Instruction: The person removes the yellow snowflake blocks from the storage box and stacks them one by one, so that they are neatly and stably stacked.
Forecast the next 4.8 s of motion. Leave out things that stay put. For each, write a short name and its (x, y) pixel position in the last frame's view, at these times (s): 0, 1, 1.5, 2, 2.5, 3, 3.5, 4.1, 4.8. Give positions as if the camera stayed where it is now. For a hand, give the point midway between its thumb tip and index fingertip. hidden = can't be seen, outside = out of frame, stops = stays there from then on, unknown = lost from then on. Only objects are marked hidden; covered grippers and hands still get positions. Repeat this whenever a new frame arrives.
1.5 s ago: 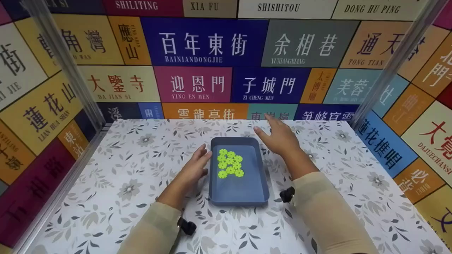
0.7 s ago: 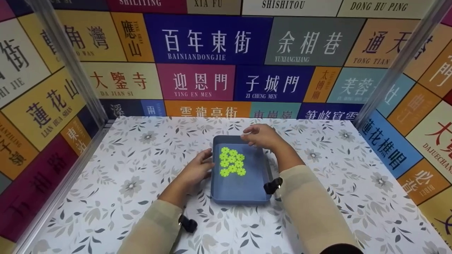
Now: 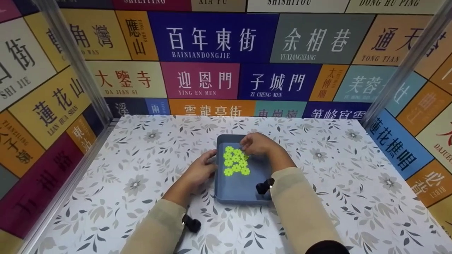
yellow snowflake block: (244, 157) (243, 157) (244, 154) (244, 144) (259, 137) (271, 142) (281, 144) (286, 148) (285, 153)
right hand: (248, 147) (249, 152) (249, 153) (247, 142) (263, 135) (275, 138) (285, 141) (290, 146) (289, 149)

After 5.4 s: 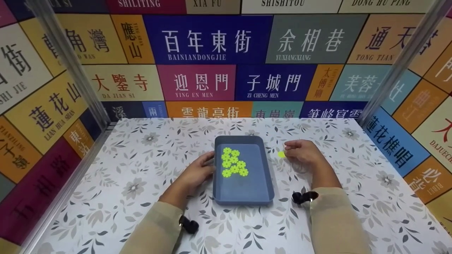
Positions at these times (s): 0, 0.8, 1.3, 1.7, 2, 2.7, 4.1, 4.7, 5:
yellow snowflake block: (241, 165) (241, 165) (241, 165) (241, 165) (241, 165) (240, 164) (239, 156) (240, 144) (248, 142)
right hand: (289, 145) (267, 141) (248, 141) (243, 149) (244, 153) (244, 159) (242, 154) (244, 142) (251, 140)

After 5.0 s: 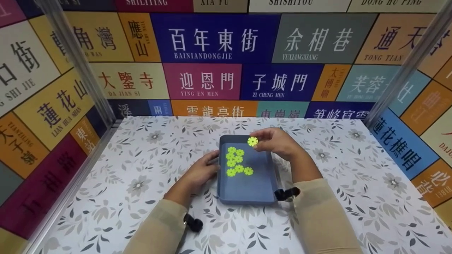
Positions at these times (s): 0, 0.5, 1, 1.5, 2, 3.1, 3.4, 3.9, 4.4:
yellow snowflake block: (253, 141) (268, 140) (282, 141) (291, 145) (290, 151) stops
right hand: (256, 139) (271, 138) (286, 139) (294, 142) (292, 147) (293, 140) (287, 134) (274, 135) (256, 139)

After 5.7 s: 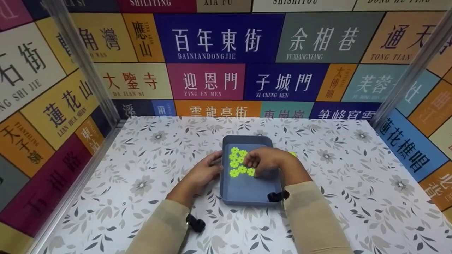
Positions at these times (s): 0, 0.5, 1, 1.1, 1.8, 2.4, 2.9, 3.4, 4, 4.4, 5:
yellow snowflake block: (251, 171) (251, 171) (252, 167) (253, 166) (257, 147) (278, 140) (287, 144) (292, 151) (291, 154) stops
right hand: (255, 168) (255, 168) (255, 166) (255, 165) (259, 145) (279, 139) (289, 141) (294, 148) (294, 151) (294, 152) (295, 141)

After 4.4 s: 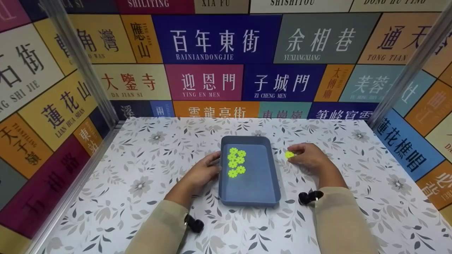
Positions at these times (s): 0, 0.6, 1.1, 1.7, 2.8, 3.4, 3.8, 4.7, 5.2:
yellow snowflake block: (242, 153) (242, 153) (242, 153) (242, 153) (242, 153) (241, 153) (242, 152) (242, 150) (240, 143)
right hand: (292, 152) (293, 141) (278, 137) (253, 136) (245, 147) (246, 149) (246, 149) (246, 147) (244, 141)

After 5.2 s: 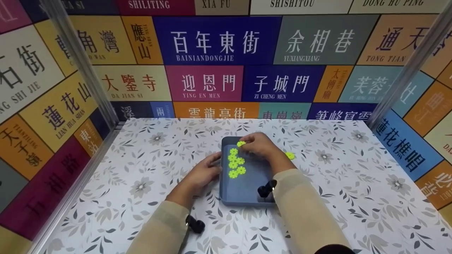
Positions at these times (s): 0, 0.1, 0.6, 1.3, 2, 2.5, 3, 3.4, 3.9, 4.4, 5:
yellow snowflake block: (241, 143) (241, 139) (265, 127) (286, 141) (291, 150) (289, 154) stops
right hand: (244, 142) (245, 138) (266, 126) (288, 139) (294, 147) (293, 151) (293, 150) (291, 142) (273, 140) (255, 140) (242, 149)

